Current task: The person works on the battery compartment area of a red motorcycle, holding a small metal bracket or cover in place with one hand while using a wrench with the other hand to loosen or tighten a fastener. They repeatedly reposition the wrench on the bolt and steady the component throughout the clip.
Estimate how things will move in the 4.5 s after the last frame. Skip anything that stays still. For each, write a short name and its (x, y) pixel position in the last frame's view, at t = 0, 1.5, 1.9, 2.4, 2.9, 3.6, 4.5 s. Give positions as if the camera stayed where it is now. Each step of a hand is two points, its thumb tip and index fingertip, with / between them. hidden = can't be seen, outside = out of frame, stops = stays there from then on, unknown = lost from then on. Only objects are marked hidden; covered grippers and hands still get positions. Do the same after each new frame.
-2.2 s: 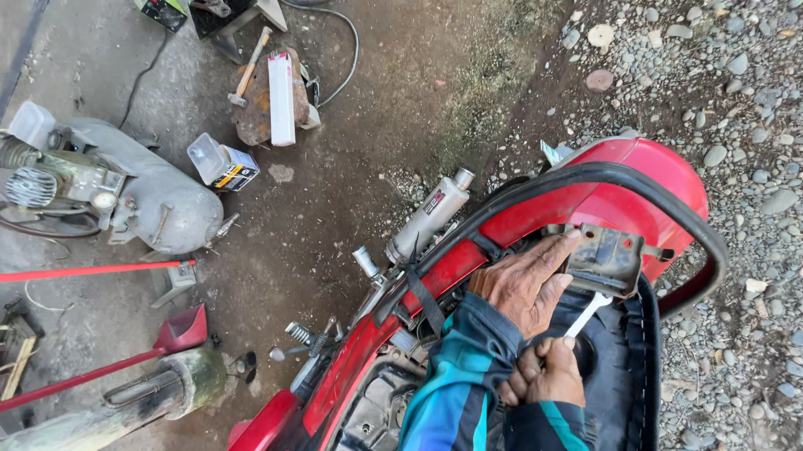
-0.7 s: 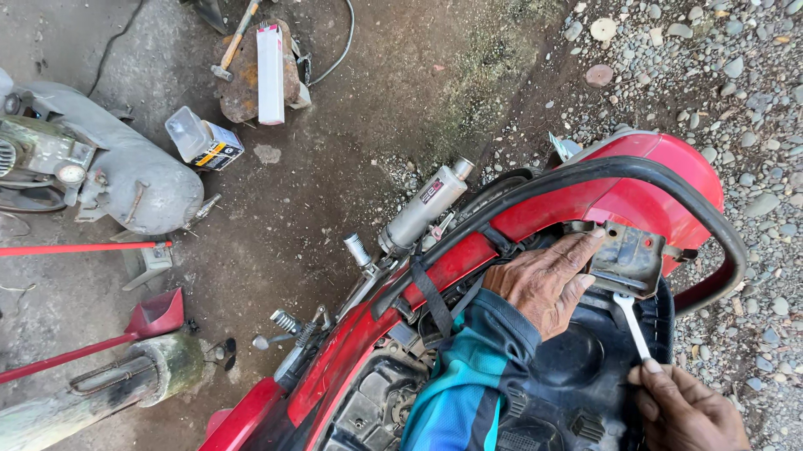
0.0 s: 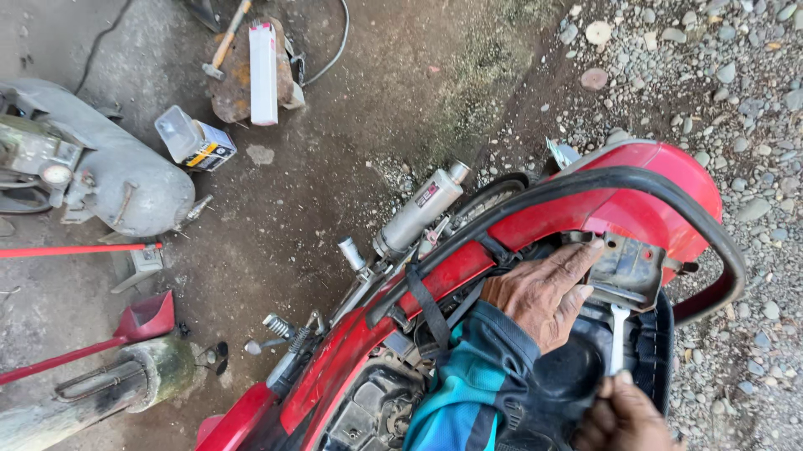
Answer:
silver combination wrench: (617, 355) (648, 358) (605, 354) (586, 359) (604, 342) (634, 336) (595, 345)
left hand: (587, 290)/(598, 241) (580, 291)/(599, 242) (579, 287)/(596, 240) (561, 281)/(594, 241) stops
right hand: (619, 369)/(602, 389) (660, 378)/(635, 401) (605, 368)/(589, 399) (597, 383)/(581, 407) (616, 359)/(600, 375) (664, 355)/(661, 361) (609, 370)/(594, 376)

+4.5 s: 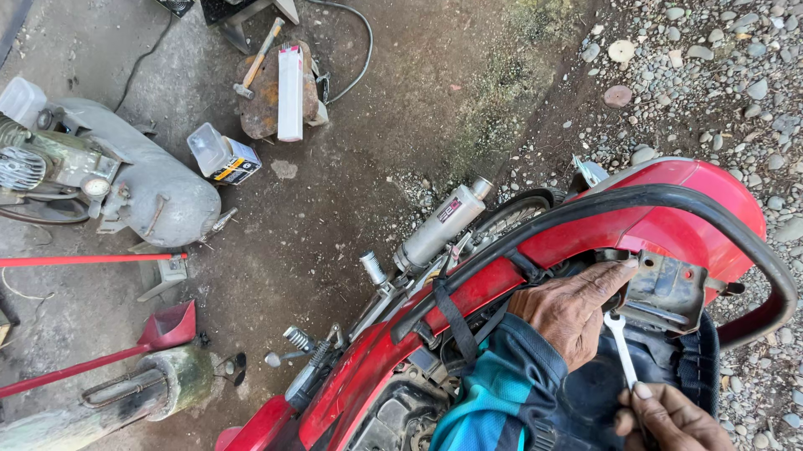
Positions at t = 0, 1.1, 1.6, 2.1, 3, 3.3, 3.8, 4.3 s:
silver combination wrench: (627, 368) hidden hidden hidden (629, 372) (641, 365) (589, 368) (636, 381)

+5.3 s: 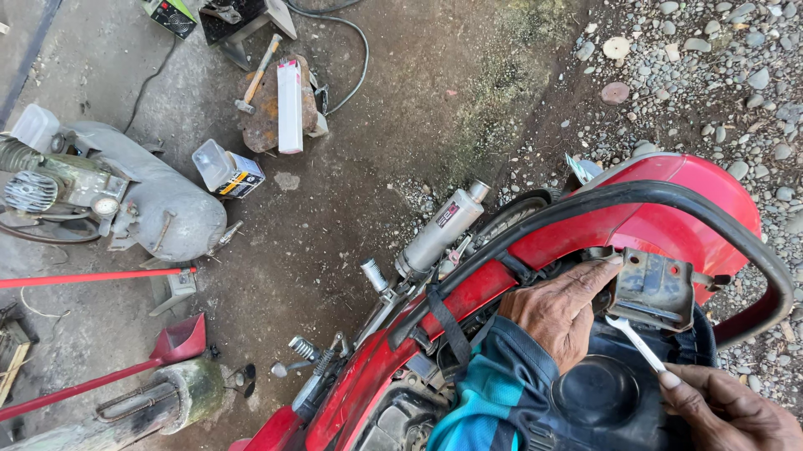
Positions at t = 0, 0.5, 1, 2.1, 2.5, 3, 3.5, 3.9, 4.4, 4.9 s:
silver combination wrench: (652, 360) (639, 363) (569, 364) (663, 347) (626, 362) (584, 367) (635, 381) (663, 364) (659, 370) (631, 369)
left hand: (586, 298)/(617, 258) (584, 299)/(615, 258) (581, 297)/(611, 258) (592, 321)/(617, 256) (585, 321)/(613, 256) (584, 313)/(614, 260) (587, 302)/(616, 261) (588, 302)/(616, 264) (577, 309)/(614, 260) (577, 309)/(614, 259)
right hand: (671, 380)/(669, 372) (655, 383)/(644, 378) (570, 372)/(559, 370) (677, 358)/(678, 358) (636, 377)/(628, 378) (586, 374)/(572, 371) (637, 399)/(619, 388) (681, 391)/(676, 360) (668, 388)/(674, 374) (645, 385)/(640, 386)

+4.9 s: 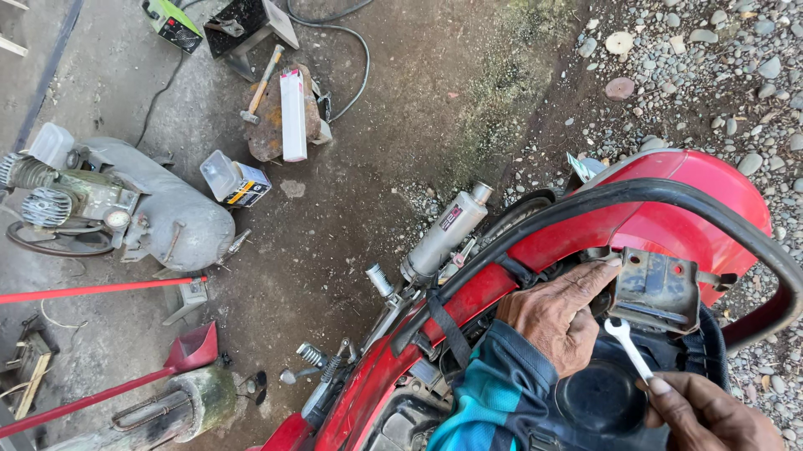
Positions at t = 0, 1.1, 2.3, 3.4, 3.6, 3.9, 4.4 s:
silver combination wrench: (644, 371) (606, 374) (660, 361) (673, 355) (666, 359) (605, 369) (688, 364)
left hand: (580, 310)/(616, 258) (586, 309)/(610, 263) (592, 316)/(617, 264) (592, 324)/(618, 261) (588, 320)/(616, 266) stops
right hand: (659, 387)/(653, 388) (612, 386)/(601, 382) (663, 375)/(669, 387) (689, 363)/(693, 375) (673, 368)/(674, 376) (607, 385)/(594, 390) (705, 368)/(703, 381)

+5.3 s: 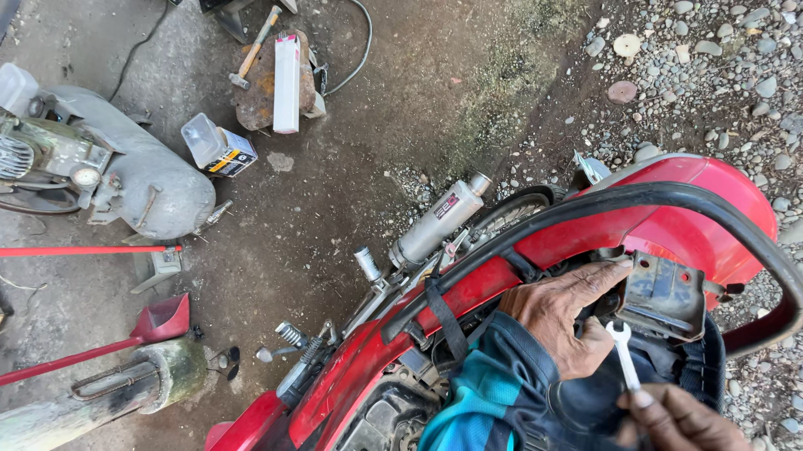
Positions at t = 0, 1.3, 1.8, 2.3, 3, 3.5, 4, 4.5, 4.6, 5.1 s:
silver combination wrench: (631, 377) (611, 372) (640, 385) (666, 375) (623, 370) (601, 378) (651, 377) (650, 369) (625, 371) (612, 383)
left hand: (593, 325)/(621, 269) (585, 315)/(626, 264) (583, 315)/(626, 262) (587, 319)/(625, 266) (591, 323)/(623, 262) (585, 308)/(625, 262) (590, 306)/(626, 265) (597, 298)/(626, 264) (598, 296)/(626, 266) (597, 307)/(624, 266)
right hand: (638, 395)/(630, 398) (616, 389)/(603, 390) (650, 411)/(643, 414) (685, 389)/(679, 393) (637, 384)/(630, 389) (598, 393)/(588, 389) (655, 396)/(648, 393) (656, 385)/(651, 389) (625, 384)/(616, 384) (611, 403)/(601, 398)

